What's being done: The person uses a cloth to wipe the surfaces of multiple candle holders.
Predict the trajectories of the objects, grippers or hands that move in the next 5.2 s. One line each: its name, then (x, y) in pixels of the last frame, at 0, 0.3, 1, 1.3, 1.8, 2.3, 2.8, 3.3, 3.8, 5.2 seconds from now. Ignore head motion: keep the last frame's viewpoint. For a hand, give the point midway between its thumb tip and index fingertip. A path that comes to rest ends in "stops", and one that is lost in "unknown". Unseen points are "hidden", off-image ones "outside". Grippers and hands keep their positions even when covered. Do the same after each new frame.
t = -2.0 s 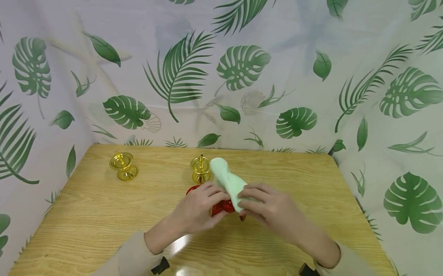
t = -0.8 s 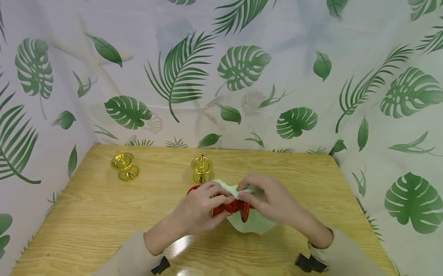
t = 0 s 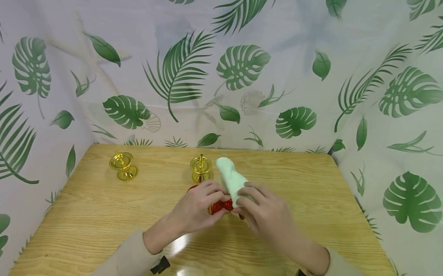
light green cloth: (234, 182) (251, 220) (248, 205) (245, 206) (241, 206) (242, 203) (242, 201) (241, 210) (244, 207) (240, 213)
red candle holder: (223, 205) (229, 209) (219, 196) (217, 184) (223, 183) (227, 185) (226, 187) (227, 189) (230, 187) (225, 187)
left hand: (235, 202) (235, 204) (225, 192) (227, 182) (231, 178) (232, 180) (231, 176) (231, 177) (234, 177) (229, 177)
right hand: (241, 201) (243, 196) (256, 172) (256, 170) (256, 169) (256, 171) (252, 174) (245, 181) (252, 182) (246, 185)

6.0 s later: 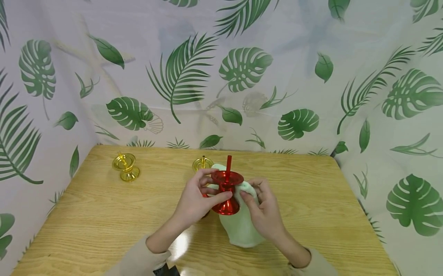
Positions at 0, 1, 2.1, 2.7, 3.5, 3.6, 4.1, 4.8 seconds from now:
light green cloth: (242, 215) (247, 215) (247, 212) (265, 206) stops
red candle holder: (226, 190) (225, 187) (220, 186) (179, 168) (162, 167) stops
left hand: (231, 177) (228, 176) (224, 176) (188, 163) (172, 163) (171, 163) (174, 162) (157, 173)
right hand: (248, 185) (256, 190) (253, 184) (272, 181) (278, 181) stops

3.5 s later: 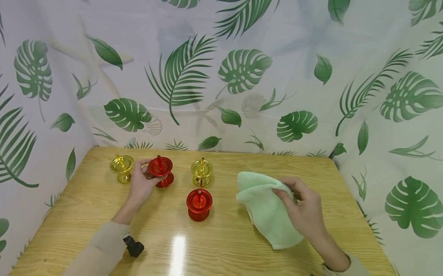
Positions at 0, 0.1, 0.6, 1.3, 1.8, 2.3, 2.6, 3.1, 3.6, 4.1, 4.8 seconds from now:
light green cloth: (269, 209) (269, 209) (268, 210) (268, 210) (268, 210) (268, 210) (269, 210) (269, 209) (268, 206) (266, 204) (257, 208)
gold candle holder: (123, 169) (123, 169) (123, 169) (123, 169) (123, 169) (124, 169) (124, 169) (126, 172) (140, 173) (168, 178) (209, 195)
left hand: (170, 165) (169, 165) (172, 164) (155, 175) (132, 173) (134, 165) (137, 164) (141, 166) (153, 167) (178, 171) (219, 186)
right hand: (277, 183) (278, 183) (277, 184) (277, 185) (278, 184) (278, 184) (278, 184) (279, 182) (278, 180) (276, 175) (259, 177)

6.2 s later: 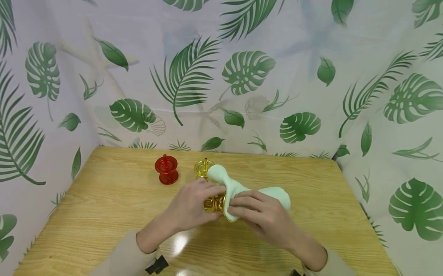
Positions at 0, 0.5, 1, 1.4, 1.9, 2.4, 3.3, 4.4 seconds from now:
light green cloth: (242, 192) (253, 234) (247, 226) (247, 222) (243, 224) (244, 226) (248, 227) (254, 213)
right hand: (237, 207) (238, 198) (252, 199) (245, 196) (237, 201) (240, 205) (249, 204) (257, 193)

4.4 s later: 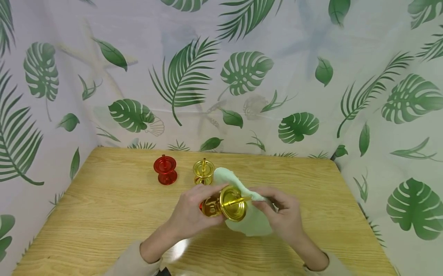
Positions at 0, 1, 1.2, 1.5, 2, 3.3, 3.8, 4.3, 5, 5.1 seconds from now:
light green cloth: (252, 213) (240, 238) (238, 234) (242, 232) (245, 227) (241, 231) (246, 223) (242, 225) (242, 232) (241, 230)
right hand: (255, 193) (233, 203) (234, 205) (244, 203) (254, 199) (243, 203) (255, 196) (242, 201) (236, 203) (238, 205)

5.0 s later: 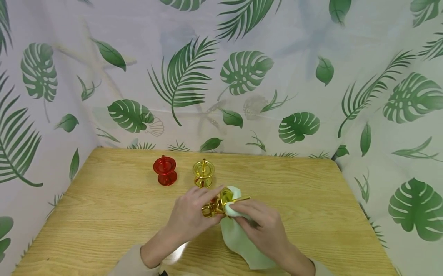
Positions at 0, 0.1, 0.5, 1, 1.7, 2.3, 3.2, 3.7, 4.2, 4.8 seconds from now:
light green cloth: (242, 233) (241, 232) (247, 229) (249, 224) (249, 225) (247, 228) (245, 224) (246, 225) (245, 227) (242, 231)
gold candle holder: (219, 204) (219, 205) (222, 206) (221, 201) (228, 200) (224, 198) (227, 200) (228, 201) (225, 198) (225, 196)
left hand: (231, 196) (231, 197) (232, 195) (230, 187) (233, 188) (230, 187) (233, 188) stops
right hand: (236, 204) (237, 206) (250, 199) (256, 195) (253, 193) (239, 190) (251, 194) (254, 195) (243, 191) (245, 195)

